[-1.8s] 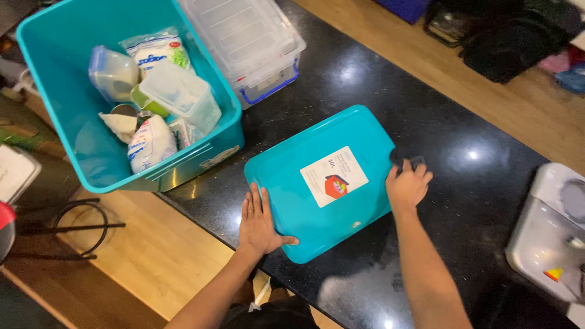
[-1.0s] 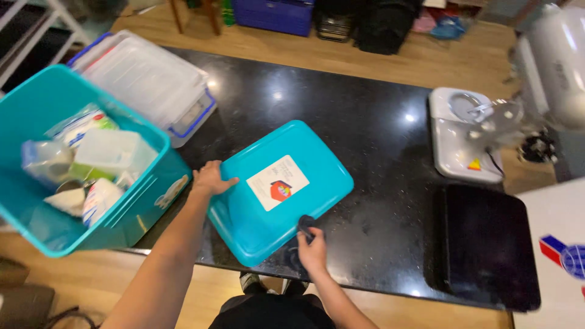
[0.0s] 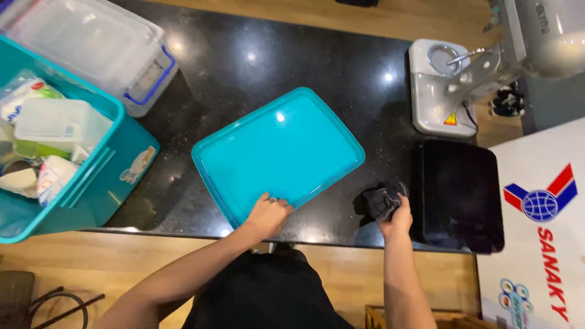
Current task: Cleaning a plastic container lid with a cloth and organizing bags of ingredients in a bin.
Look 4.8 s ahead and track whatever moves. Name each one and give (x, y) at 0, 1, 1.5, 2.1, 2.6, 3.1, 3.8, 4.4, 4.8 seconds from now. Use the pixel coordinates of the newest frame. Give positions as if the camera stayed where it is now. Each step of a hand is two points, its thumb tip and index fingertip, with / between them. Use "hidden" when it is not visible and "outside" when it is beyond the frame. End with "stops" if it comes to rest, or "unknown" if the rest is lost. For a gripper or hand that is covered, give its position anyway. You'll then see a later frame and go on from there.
teal plastic lid: (278, 157) (274, 161) (273, 167) (274, 168) (273, 170) (277, 172) (272, 177) (271, 174) (268, 170)
dark cleaning cloth: (385, 200) (282, 152) (288, 114) (296, 118) (245, 141) (269, 131) (244, 151) (209, 167) (235, 221)
left hand: (278, 220)/(285, 215) (211, 179)/(191, 169) (208, 185)/(189, 171) (209, 185)/(193, 171) (210, 187)/(192, 173) (213, 188)/(196, 173) (211, 189)/(195, 176) (203, 188)/(194, 175) (200, 185)/(193, 172)
right hand: (400, 194)/(391, 190) (263, 176)/(270, 146) (286, 125)/(285, 114) (295, 131)/(294, 121) (251, 150)/(244, 146) (273, 147)/(265, 133) (238, 162)/(232, 150) (214, 182)/(201, 169) (253, 234)/(228, 235)

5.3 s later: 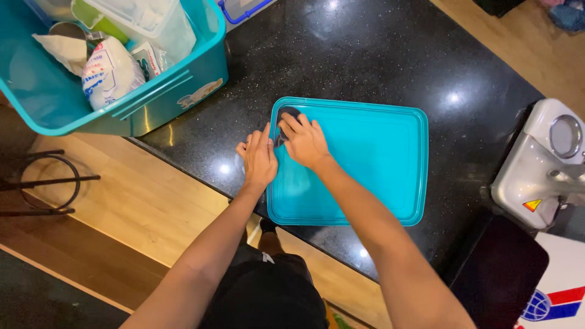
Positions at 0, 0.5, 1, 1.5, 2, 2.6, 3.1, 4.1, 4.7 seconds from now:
teal plastic lid: (348, 163) (345, 161) (340, 165) (347, 161) (350, 133) (359, 120) (360, 124) (363, 121) (359, 125)
dark cleaning cloth: (287, 120) (283, 135) (279, 158) (294, 198) (325, 174) (309, 161) (309, 161) (436, 148) (390, 151)
left hand: (270, 142)/(269, 124) (270, 143)/(269, 125) (268, 141)/(268, 124) (275, 144)/(274, 122) (275, 128)/(266, 99) (281, 114)/(275, 85) (283, 115)/(277, 86) (289, 121)/(283, 90) (290, 119)/(281, 97)
right hand: (287, 142)/(281, 124) (289, 151)/(281, 144) (278, 180)/(274, 166) (296, 225)/(291, 211) (317, 189)/(320, 180) (300, 172)/(304, 169) (301, 176)/(305, 164) (439, 158)/(434, 156) (380, 159)/(389, 149)

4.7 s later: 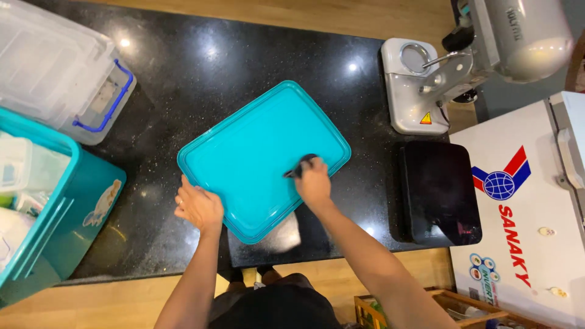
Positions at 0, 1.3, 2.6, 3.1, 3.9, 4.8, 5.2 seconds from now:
teal plastic lid: (264, 161) (273, 155) (276, 159) (283, 158) (274, 154) (276, 154) (274, 146)
dark cleaning cloth: (303, 166) (326, 124) (309, 132) (247, 149) (262, 172) (323, 126) (248, 181)
left hand: (201, 188)/(182, 175) (212, 181)/(189, 168) (210, 177)/(190, 166) (207, 179)/(195, 163) (200, 175)/(187, 160) (200, 169)/(188, 152) (200, 167)/(189, 151)
right hand: (298, 177)/(302, 165) (317, 116)/(321, 117) (283, 122)/(291, 110) (227, 161)/(215, 148) (256, 203)/(238, 203) (311, 123)/(318, 110) (234, 194)/(229, 173)

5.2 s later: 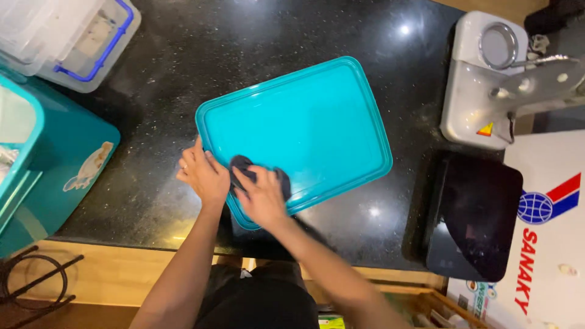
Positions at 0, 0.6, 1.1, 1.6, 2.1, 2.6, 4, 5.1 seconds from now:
teal plastic lid: (294, 141) (287, 129) (287, 132) (307, 142) (305, 142) (300, 140) (525, 123) (425, 212)
dark cleaning cloth: (260, 177) (267, 155) (371, 126) (304, 114) (253, 153) (308, 140) (464, 277) (391, 290)
left hand: (210, 154)/(201, 135) (209, 150)/(198, 133) (209, 151)/(199, 132) (219, 157)/(209, 138) (221, 157)/(210, 139) (218, 157)/(208, 139) outside (274, 206)/(254, 174)
right hand: (242, 190)/(239, 167) (248, 174)/(259, 146) (364, 132)/(370, 118) (278, 98)/(289, 92) (260, 169)/(247, 154) (278, 143)/(289, 123) (457, 231)/(444, 220) (412, 237)/(394, 226)

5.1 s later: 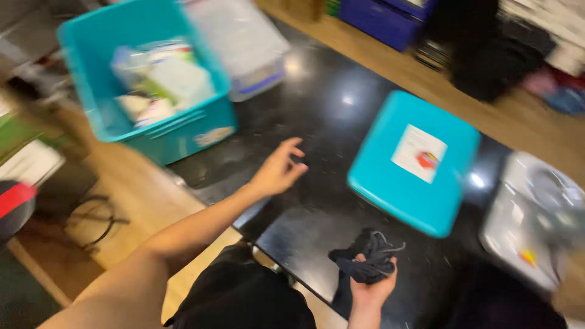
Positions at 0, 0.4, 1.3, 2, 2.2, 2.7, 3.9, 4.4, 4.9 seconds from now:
dark cleaning cloth: (367, 257) (298, 209) (299, 167) (234, 99) stops
large teal storage bin: (148, 80) (148, 80) (164, 91) (194, 99) (194, 104) stops
translucent container of white powder: (179, 81) (179, 81) (179, 81) (179, 81) (220, 102) (213, 60) (223, 70) (213, 92) (228, 89)
left hand: (302, 168)/(298, 141) (87, 123)/(64, 125) (142, 153)/(141, 165) (204, 166)/(202, 179) (188, 180)/(190, 191) (121, 156)/(127, 162) (113, 121)/(118, 118) (208, 101)/(193, 22) (234, 115)/(231, 38)
right hand: (394, 260)/(381, 245) (345, 202)/(322, 194) (329, 164)/(325, 162) (238, 100)/(248, 84) (231, 121)/(236, 74) (219, 78)/(238, 31) (234, 48)/(253, 60) (217, 100)/(220, 42) (275, 58)/(293, 33)

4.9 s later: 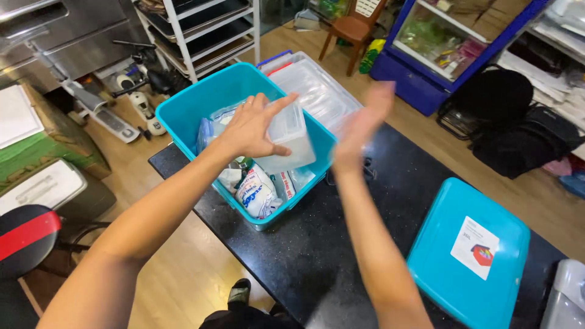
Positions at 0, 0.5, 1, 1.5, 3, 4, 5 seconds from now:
dark cleaning cloth: (366, 170) (366, 170) (357, 169) (431, 180) (427, 136) (370, 123) (331, 166)
translucent container of white powder: (283, 135) (278, 123) (258, 117) (321, 128) (335, 161) (317, 133) (299, 126)
left hand: (285, 158)/(294, 94) (259, 123)/(238, 68) (233, 102)/(212, 64) (301, 110)/(281, 67) (279, 120)/(269, 52) (292, 110)/(281, 53) (267, 116)/(242, 111)
right hand: (329, 114)/(348, 95) (356, 150)/(374, 145) (354, 160)/(350, 166) (314, 144)/(322, 127) (362, 104)/(361, 89) (344, 110)/(326, 99) (342, 129)/(321, 110)

